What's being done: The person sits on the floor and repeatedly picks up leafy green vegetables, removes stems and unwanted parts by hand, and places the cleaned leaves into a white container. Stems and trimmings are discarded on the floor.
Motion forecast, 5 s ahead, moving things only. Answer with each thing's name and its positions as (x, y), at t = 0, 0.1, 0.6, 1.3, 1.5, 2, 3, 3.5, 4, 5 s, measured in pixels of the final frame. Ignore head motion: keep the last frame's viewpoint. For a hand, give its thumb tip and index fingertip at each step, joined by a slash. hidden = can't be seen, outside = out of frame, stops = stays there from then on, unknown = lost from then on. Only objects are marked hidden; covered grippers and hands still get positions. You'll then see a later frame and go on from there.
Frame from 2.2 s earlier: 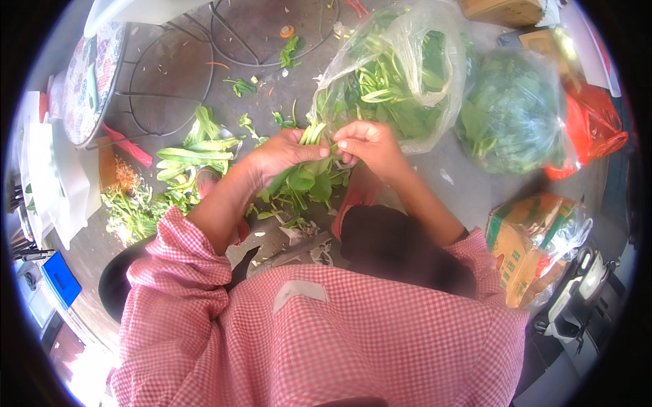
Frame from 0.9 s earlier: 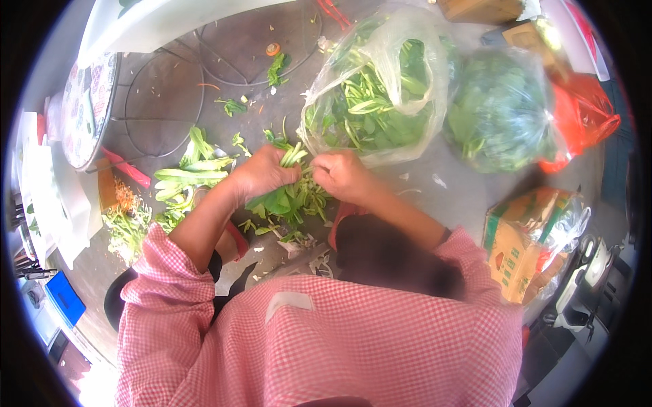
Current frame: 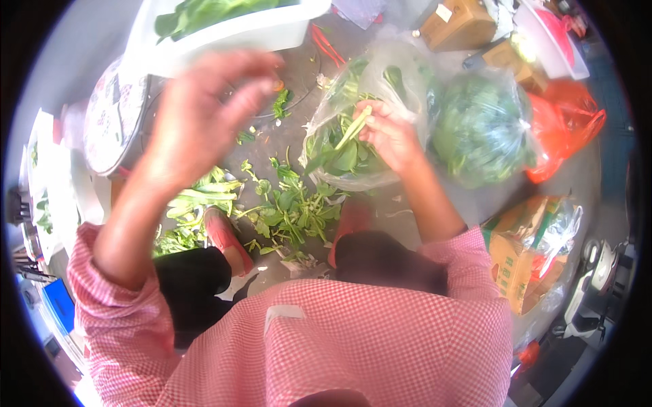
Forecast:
bunch of leafy greens: (342, 142) (329, 153) (262, 211) (258, 216) (266, 215) (258, 208) (259, 209) (228, 201) (248, 185) (211, 193)
left hand: (266, 86)/(269, 66) (282, 138)/(285, 121) (249, 170)/(252, 189) (240, 177)/(252, 158) (249, 180)/(257, 164) (268, 174)/(270, 158) (256, 178)/(271, 182) (240, 192)/(243, 191) (261, 177)/(254, 166) (237, 167)/(240, 173)
right hand: (366, 119)/(359, 108) (369, 112)/(354, 100) (265, 134)/(257, 119) (243, 149)/(254, 147) (244, 156)/(259, 154) (252, 128)/(269, 132) (260, 114)/(287, 121) (239, 149)/(267, 157) (259, 128)/(290, 134) (379, 149)/(372, 144)

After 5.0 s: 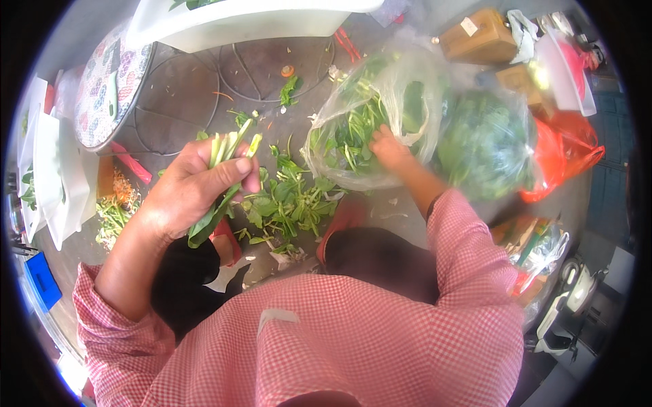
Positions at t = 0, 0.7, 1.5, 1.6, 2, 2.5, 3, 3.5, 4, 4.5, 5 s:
bunch of leafy greens: (219, 188) (275, 175) (270, 201) (267, 200) (277, 198) (273, 193) (281, 192) (255, 199) (174, 2) (168, 5) (168, 5)
leafy green sprig: hidden (325, 183) (326, 213) (334, 203) (323, 194) (332, 199) (348, 189) (345, 186) hidden hidden hidden
bunch of leafy greens: hidden hidden hidden hidden hidden hidden hidden hidden hidden (344, 145) (332, 172)
left hand: (252, 162)/(252, 168) (316, 160)/(315, 148) (316, 195)/(313, 181) (306, 195)/(303, 184) (311, 173)/(320, 157) (311, 185)/(313, 175) (319, 175)/(327, 169) (298, 198)/(298, 181) unknown
right hand: (379, 148)/(372, 143) (325, 134)/(316, 130) (332, 179)/(321, 167) (331, 176)/(324, 164) (325, 135)/(328, 130) (317, 157)/(331, 162) (341, 125)/(334, 138) (327, 152)/(334, 160) (349, 151)/(348, 139) (353, 134)/(349, 125) (339, 141)/(333, 138)

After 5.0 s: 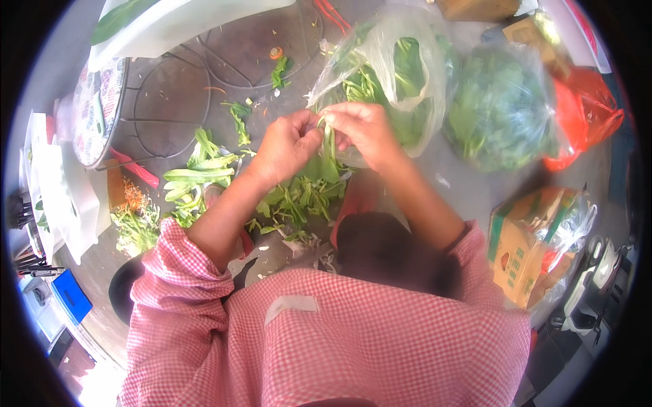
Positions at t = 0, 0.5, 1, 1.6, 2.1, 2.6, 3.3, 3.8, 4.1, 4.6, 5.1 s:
bunch of leafy greens: (327, 153) (321, 153) (306, 171) (308, 171) (308, 176) (280, 203) (282, 184) (297, 143) (292, 152) (304, 171) (300, 173)
leafy green sprig: hidden hidden hidden hidden hidden hidden hidden (340, 159) (334, 155) (321, 163) (326, 167)
left hand: (320, 130)/(319, 129) (328, 132)/(322, 135) (322, 142)/(318, 148) (317, 144)/(316, 151) (322, 148)/(325, 144) (302, 185)/(304, 186) (301, 155)/(305, 157) (330, 124)/(326, 121) (328, 135)/(326, 135) (332, 146)/(331, 145) (332, 147)/(334, 144)
right hand: (329, 117)/(324, 116) (347, 109)/(341, 111) (344, 114)/(345, 114) (341, 136)/(338, 131) (337, 133)/(331, 130) (319, 188)/(318, 184) (359, 112)/(350, 108) (332, 120)/(327, 113) (344, 112)/(345, 108) (334, 122)/(337, 122) (336, 128)/(334, 135)

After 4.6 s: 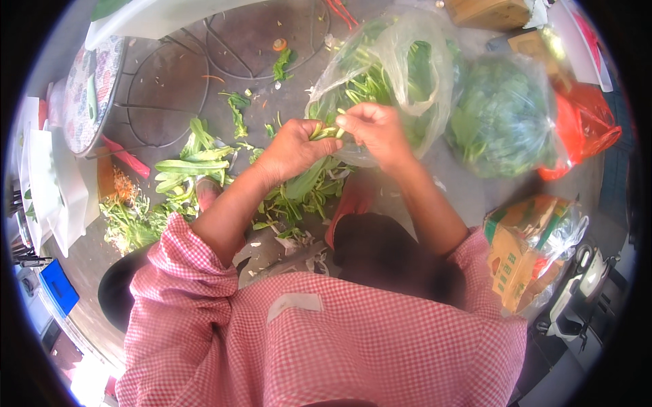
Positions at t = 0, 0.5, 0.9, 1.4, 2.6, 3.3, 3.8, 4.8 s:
bunch of leafy greens: (306, 168) (302, 171) (280, 167) (278, 176) (318, 154) (323, 163) (319, 174) (325, 181)
leafy green sprig: (324, 161) (329, 166) (341, 167) (337, 172) hidden hidden hidden hidden
leafy green sprig: hidden hidden hidden hidden (338, 164) (345, 169) (348, 181) hidden
left hand: (337, 144)/(335, 143) (338, 145)/(338, 143) (319, 148)/(318, 144) (311, 157)/(309, 155) (357, 127)/(355, 127) (352, 148)/(352, 139) (359, 155)/(360, 151) (348, 155)/(347, 148)
right hand: (340, 120)/(342, 120) (342, 126)/(338, 133) (341, 136)/(340, 139) (333, 157)/(332, 153) (360, 122)/(353, 116) (354, 120)/(351, 129) (357, 128)/(354, 132) (348, 135)/(351, 139)

